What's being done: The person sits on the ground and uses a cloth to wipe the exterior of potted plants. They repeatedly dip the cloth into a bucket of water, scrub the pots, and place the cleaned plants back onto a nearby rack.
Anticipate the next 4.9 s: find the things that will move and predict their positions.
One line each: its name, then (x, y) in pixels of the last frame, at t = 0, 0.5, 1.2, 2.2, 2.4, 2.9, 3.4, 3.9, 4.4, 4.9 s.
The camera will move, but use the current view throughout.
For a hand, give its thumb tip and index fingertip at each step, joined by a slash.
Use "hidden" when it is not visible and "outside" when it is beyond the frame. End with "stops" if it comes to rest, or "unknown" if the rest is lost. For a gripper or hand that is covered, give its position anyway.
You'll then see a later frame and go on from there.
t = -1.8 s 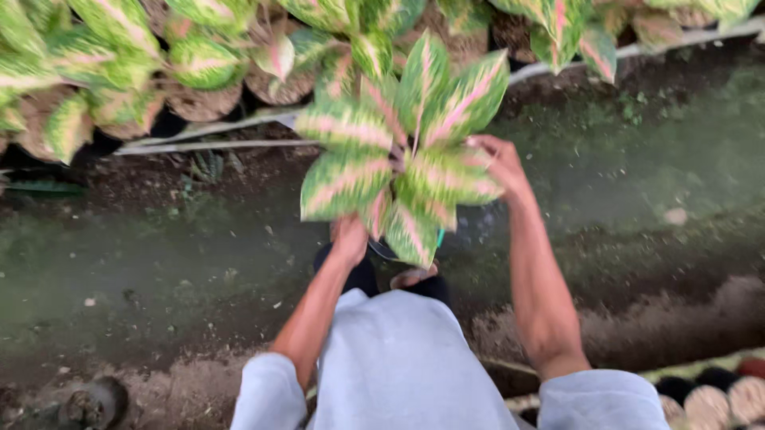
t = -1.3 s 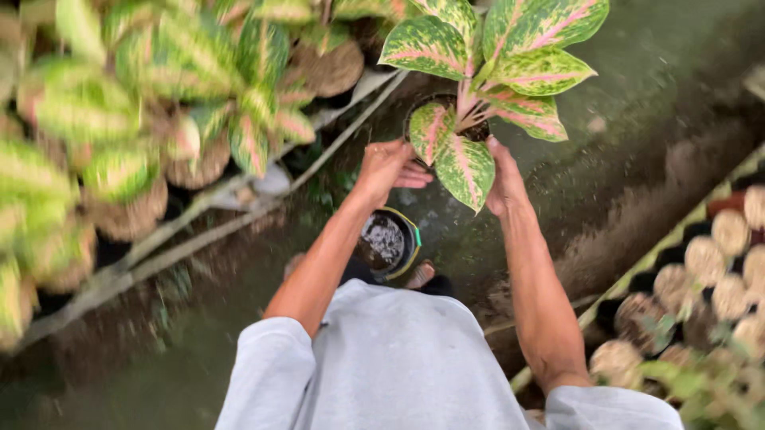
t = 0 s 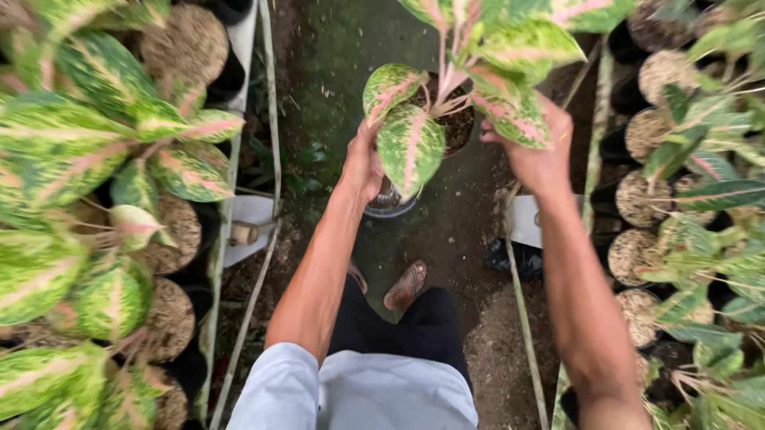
pink-green aglaonema in black pot: (447, 93) (424, 146) (383, 152) (391, 162) (384, 160) (355, 144) (354, 142) (344, 146) stops
grey wet cloth: hidden hidden hidden hidden hidden hidden hidden hidden (394, 170) (398, 187)
left hand: (367, 119)/(390, 112) (382, 156)/(390, 146) (376, 167)/(365, 155) (384, 182)/(367, 165) (380, 177)/(365, 162) (343, 165)/(349, 153) (340, 166)/(346, 154) (330, 170)/(336, 158) stops
right hand: (492, 114)/(491, 93) (440, 155)/(439, 149) (391, 178)/(391, 176) (388, 168)/(381, 162) (383, 172)/(377, 169) (446, 190)/(454, 186) (378, 194)/(379, 186) (393, 196)/(393, 194) (404, 158)/(402, 163) (396, 177)/(404, 173)

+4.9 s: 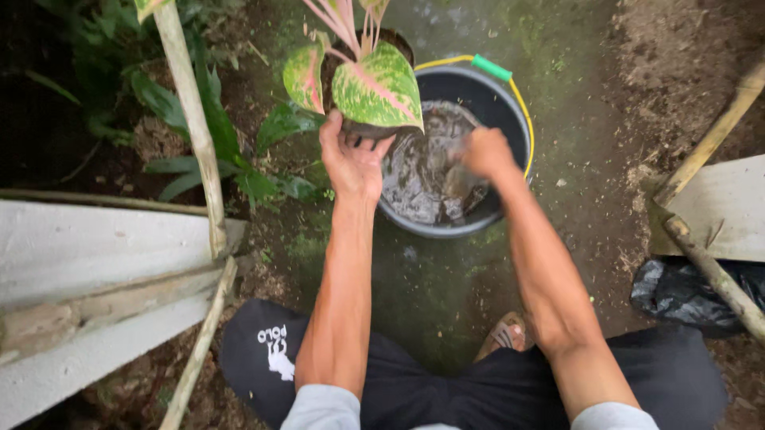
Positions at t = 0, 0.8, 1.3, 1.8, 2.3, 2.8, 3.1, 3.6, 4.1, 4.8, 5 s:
pink-green aglaonema in black pot: (361, 66) (387, 71) (434, 71) (420, 74) (453, 82) (497, 87) (452, 79) (453, 96) (376, 82) (421, 82) (438, 97)
grey wet cloth: (461, 177) (462, 140) (452, 153) (471, 130) (501, 80) (531, 117) (494, 113) (492, 150) (447, 163) (472, 105) (477, 138)
left hand: (331, 121)/(346, 104) (362, 120)/(374, 105) (423, 141)/(408, 111) (413, 124)/(408, 103) (412, 143)/(415, 121) (449, 162)/(431, 125) (429, 137)/(430, 121) (427, 153)/(429, 136) (353, 137)/(378, 119) (405, 140)/(405, 122) (415, 154)/(416, 134)
right hand: (456, 156)/(471, 148) (469, 147)/(474, 116) (491, 84)/(473, 71) (439, 160)/(453, 116) (534, 72)/(468, 58) (546, 129)/(510, 101) (488, 147)/(498, 104) (539, 71)/(509, 53) (431, 193)/(428, 184) (463, 135)/(474, 93) (518, 87)/(491, 65)

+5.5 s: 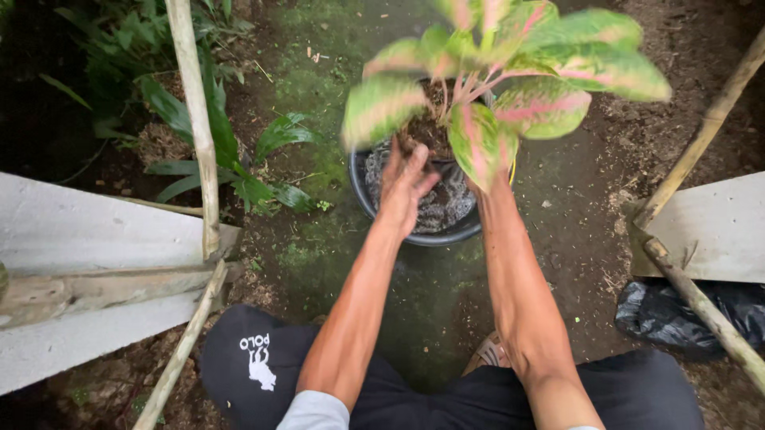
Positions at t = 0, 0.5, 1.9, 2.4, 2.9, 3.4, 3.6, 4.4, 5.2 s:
pink-green aglaonema in black pot: (448, 105) (423, 94) (428, 115) (478, 118) (481, 101) (438, 99) (431, 95) (422, 122) (410, 106)
grey wet cloth: hidden hidden hidden (434, 196) (437, 187) (468, 177) (486, 124) (472, 124) (453, 161)
left hand: (418, 148)/(398, 134) (417, 145)/(388, 134) (391, 157)/(395, 130) (395, 142)/(395, 142) (421, 166)/(424, 168) (416, 149)/(408, 143) (416, 140)/(418, 131) (399, 157)/(403, 164) (396, 154)/(403, 138)
right hand: (501, 123)/(475, 109) (480, 127)/(455, 106) (497, 86)/(467, 75) (512, 122)/(480, 109) (523, 123)/(510, 107) (496, 124)/(480, 110) (466, 141)/(473, 112) (494, 104)/(462, 93) (493, 107)/(462, 82)

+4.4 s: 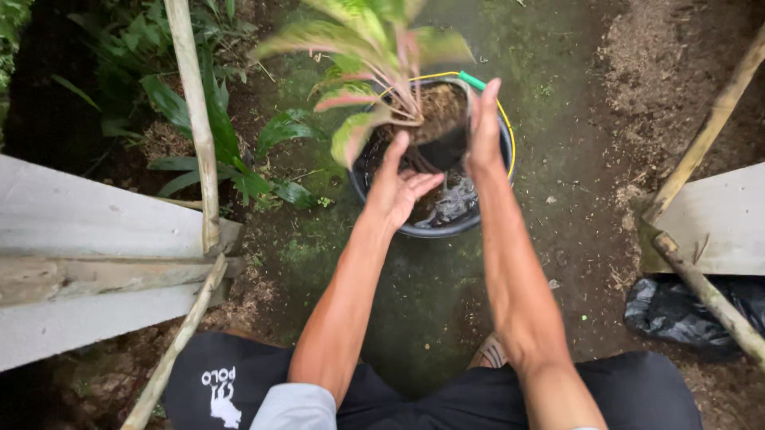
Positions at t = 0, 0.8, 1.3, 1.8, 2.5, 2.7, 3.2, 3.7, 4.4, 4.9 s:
pink-green aglaonema in black pot: (421, 107) (407, 89) (441, 83) (395, 78) (394, 72) (409, 79) (452, 96) (443, 93) (423, 76) (470, 107)
grey wet cloth: (471, 107) (450, 144) (439, 170) (448, 112) (441, 106) (469, 91) (417, 181) (432, 157) (458, 117) (381, 122)
left hand: (398, 143)/(404, 152) (394, 139)/(402, 124) (402, 133)/(392, 119) (403, 117)/(409, 113) (394, 108)/(419, 111) (406, 126)/(414, 120) (391, 107)/(405, 117) (418, 123)/(428, 125) (409, 114)/(424, 110) (410, 141)/(436, 136)
right hand: (493, 86)/(461, 77) (489, 85)/(460, 63) (498, 99)/(474, 86) (417, 142)/(436, 103) (401, 153)/(421, 104) (452, 114)/(457, 81) (510, 88)/(476, 77) (505, 87)/(481, 76) (414, 141)/(454, 93) (469, 90)/(469, 79)

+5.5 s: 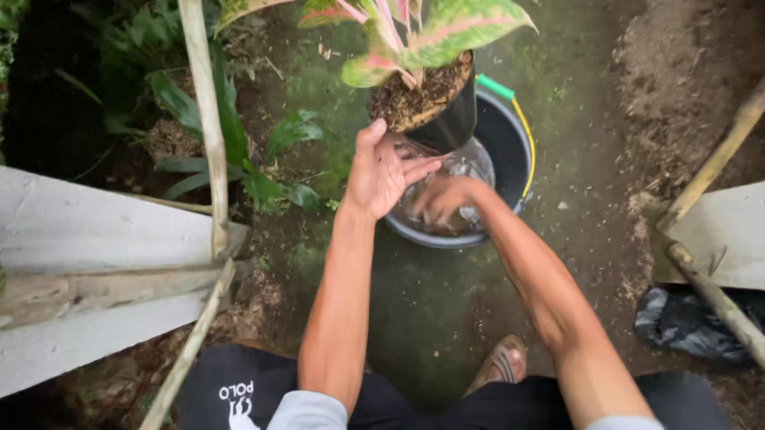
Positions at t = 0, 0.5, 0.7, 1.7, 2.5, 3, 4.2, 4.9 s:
pink-green aglaonema in black pot: (421, 84) (475, 105) (488, 110) (482, 92) (596, 55) (502, 56) (442, 29) outside
left hand: (378, 114)/(423, 116) (427, 152)/(446, 141) (431, 152)/(435, 124) (422, 123)/(435, 117) (459, 215)/(457, 202) (437, 101)/(438, 97) (388, 100)/(397, 88) outside
right hand: (427, 211)/(417, 209) (548, 75)/(502, 65) (574, 66)/(509, 62) (539, 84)/(522, 73) (655, 56)/(639, 51) (559, 58)/(548, 47) (493, 144)/(489, 136) outside

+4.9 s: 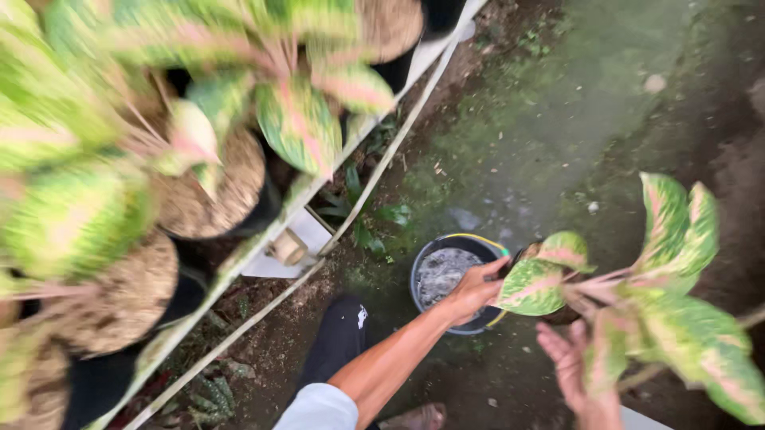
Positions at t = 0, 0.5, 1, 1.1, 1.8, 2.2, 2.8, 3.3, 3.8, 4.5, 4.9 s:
pink-green aglaonema in black pot: (571, 287) (696, 327) outside outside (723, 189) (652, 234) (658, 236) (654, 221) (626, 129) outside outside
left hand: (511, 280)/(513, 256) (568, 284)/(531, 246) (383, 75)/(392, 86) (365, 47)/(364, 52) outside outside/(332, 4) (303, 31)/(303, 43) (284, 31)/(289, 47) outside outside outside
right hand: (601, 319)/(578, 310) (705, 362)/(671, 341) outside outside (746, 209)/(720, 194) (657, 163)/(636, 174) (651, 158)/(627, 181) (646, 135)/(615, 165) outside/(579, 38) outside outside

